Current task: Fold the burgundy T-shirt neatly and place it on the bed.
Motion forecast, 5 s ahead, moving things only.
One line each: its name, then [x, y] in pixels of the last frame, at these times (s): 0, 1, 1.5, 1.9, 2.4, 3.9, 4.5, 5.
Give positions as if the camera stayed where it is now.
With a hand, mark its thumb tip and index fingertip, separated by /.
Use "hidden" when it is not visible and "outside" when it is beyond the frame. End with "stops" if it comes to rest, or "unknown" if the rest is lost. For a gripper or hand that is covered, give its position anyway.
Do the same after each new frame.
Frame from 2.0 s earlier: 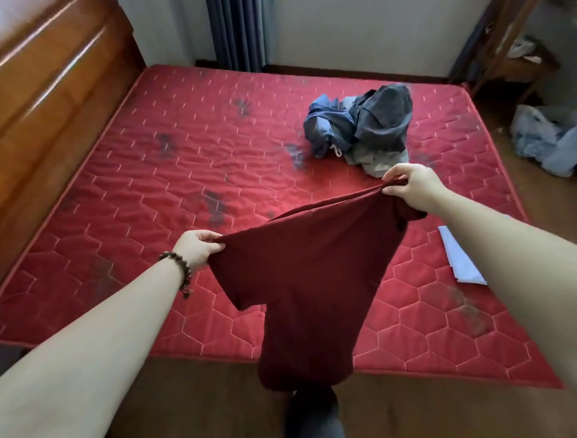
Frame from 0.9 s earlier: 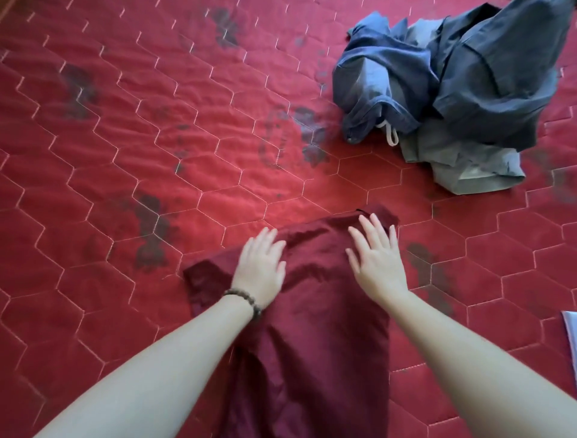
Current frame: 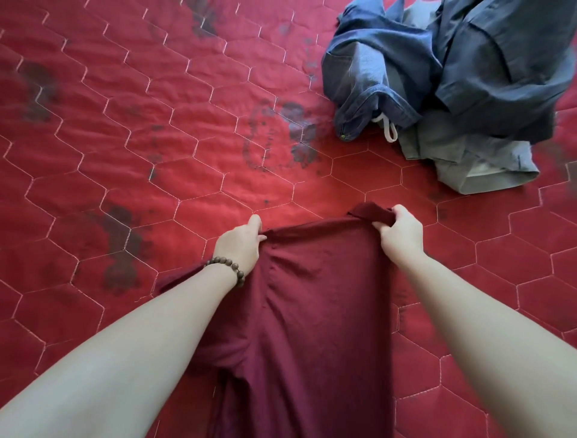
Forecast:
left hand: [262, 230]/[254, 229] [298, 236]/[291, 210] [289, 270]/[277, 236] [270, 360]/[258, 318] [260, 425]/[250, 379] [261, 403]/[257, 357] [224, 323]/[216, 287] [199, 287]/[148, 268]
right hand: [375, 222]/[381, 219] [340, 214]/[353, 194] [321, 282]/[334, 252] [311, 358]/[325, 321] outside/[310, 393] [269, 400]/[273, 366] [234, 329]/[241, 294] [213, 242]/[197, 206]

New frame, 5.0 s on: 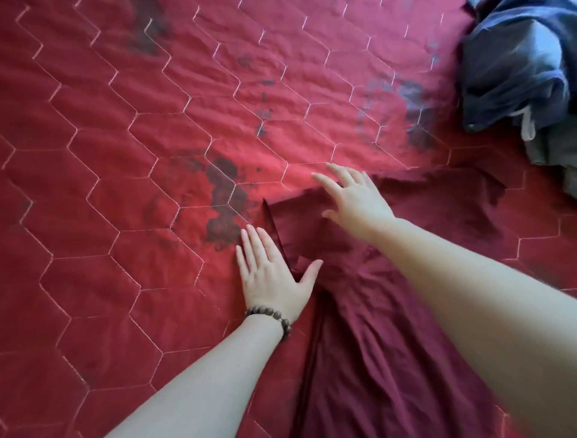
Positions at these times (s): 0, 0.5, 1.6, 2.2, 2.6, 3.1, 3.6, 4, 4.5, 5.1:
burgundy T-shirt: [397, 312] [397, 305] [390, 328] [383, 320] [388, 327] [392, 319] [382, 315] [371, 315] stops
left hand: [316, 257]/[255, 228] [338, 270]/[274, 233] [321, 297]/[352, 257] [310, 299]/[350, 283] [343, 324]/[366, 301] [372, 321]/[372, 294] [381, 291]/[379, 247] [382, 299]/[374, 250] [381, 302]/[374, 251] [388, 330]/[379, 289]
right hand: [324, 213]/[314, 172] [340, 206]/[344, 192] [448, 276]/[423, 276] [416, 264]/[421, 263] [410, 224]/[425, 222] [392, 191]/[399, 197] [411, 229]/[416, 212] [398, 221]/[406, 195] [387, 205]/[388, 179] [412, 350]/[420, 311]

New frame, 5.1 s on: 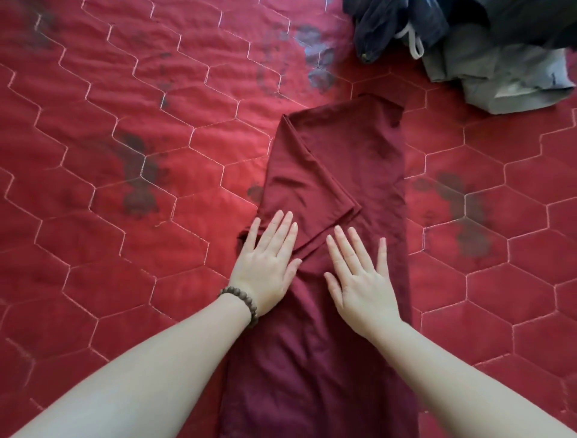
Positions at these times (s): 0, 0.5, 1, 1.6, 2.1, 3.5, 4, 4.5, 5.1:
burgundy T-shirt: [320, 271] [320, 271] [320, 271] [320, 271] [315, 282] [324, 252] [324, 252] [324, 252] [342, 313]
left hand: [299, 258]/[291, 225] [276, 340]/[259, 293] outside/[252, 397] outside outside [303, 322]/[307, 287] [263, 320]/[264, 280] [240, 356]/[269, 337] [232, 358]/[229, 378]
right hand: [327, 273]/[331, 237] [357, 336]/[377, 301] outside/[384, 412] outside outside [321, 305]/[318, 275] [372, 311]/[387, 277] [395, 377]/[368, 340] [451, 394]/[462, 410]

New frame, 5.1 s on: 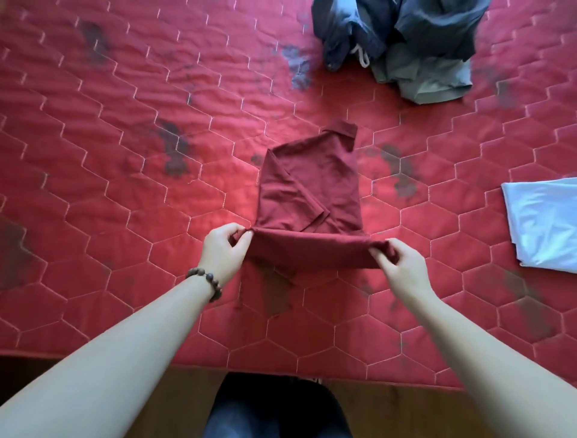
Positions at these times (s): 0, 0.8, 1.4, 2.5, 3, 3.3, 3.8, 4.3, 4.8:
burgundy T-shirt: [311, 212] [306, 189] [306, 184] [303, 187] [303, 188] [305, 194] [371, 219] [453, 243] [454, 246]
left hand: [249, 233]/[248, 243] [256, 145]/[253, 154] [257, 144]/[249, 142] [285, 210]/[284, 188] [271, 190]/[266, 171] [273, 195]/[273, 178] [340, 220]/[339, 200] [422, 245]/[416, 224] [494, 242]/[494, 219]
right hand: [371, 250]/[376, 257] [355, 150]/[361, 161] [355, 151]/[362, 150] [314, 209]/[316, 188] [335, 187]/[350, 165] [338, 195]/[345, 165] [407, 225]/[410, 202] [485, 246]/[489, 223] [558, 246]/[565, 226]

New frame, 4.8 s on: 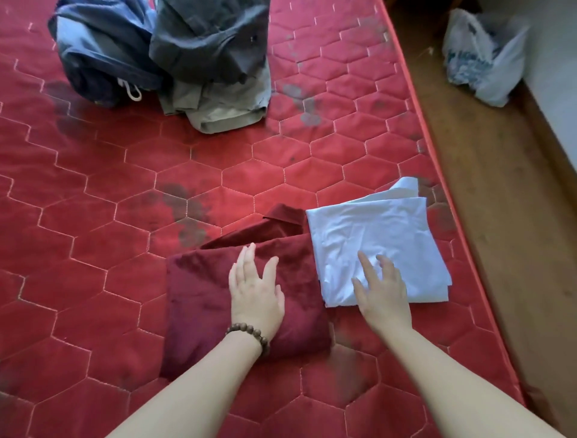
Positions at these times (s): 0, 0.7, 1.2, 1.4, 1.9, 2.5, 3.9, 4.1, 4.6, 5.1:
folded pale blue shirt: [377, 248] [363, 253] [387, 275] [366, 273] [224, 217] [256, 302] [232, 300] [226, 299] [204, 290] [204, 290]
left hand: [275, 291]/[274, 261] [343, 261]/[338, 237] [352, 263]/[348, 238] [321, 264]/[315, 232] [135, 213]/[114, 164] [206, 315]/[198, 288] [200, 315]/[190, 289] [178, 317]/[172, 292] [237, 310]/[227, 279] [243, 332]/[240, 302]
right hand: [355, 278]/[361, 253] [397, 247]/[412, 217] [422, 266]/[427, 241] [404, 265]/[410, 237] [285, 195]/[292, 145] [295, 301]/[301, 264] [302, 288]/[292, 265] [307, 282]/[305, 256] [258, 286]/[259, 259] [250, 325]/[249, 297]

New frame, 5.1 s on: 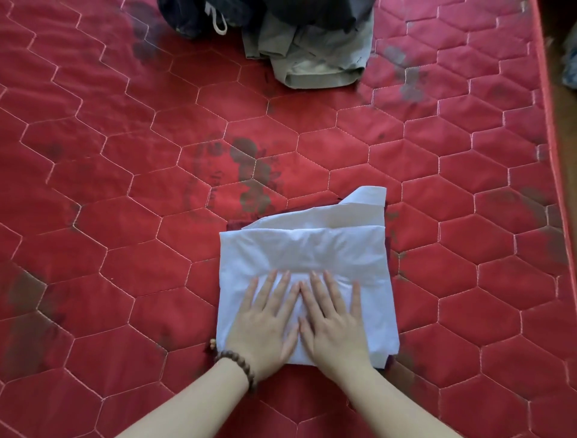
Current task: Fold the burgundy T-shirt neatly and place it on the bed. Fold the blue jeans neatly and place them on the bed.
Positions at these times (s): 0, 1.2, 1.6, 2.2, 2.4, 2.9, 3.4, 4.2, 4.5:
blue jeans: [206, 16] [206, 16] [206, 16] [206, 16] [206, 16] [206, 16] [206, 16] [206, 16] outside
left hand: [294, 322]/[294, 287] [259, 249]/[238, 213] [208, 179]/[167, 103] unknown
right hand: [302, 316]/[305, 284] [341, 259]/[347, 224] [339, 232]/[356, 157] unknown

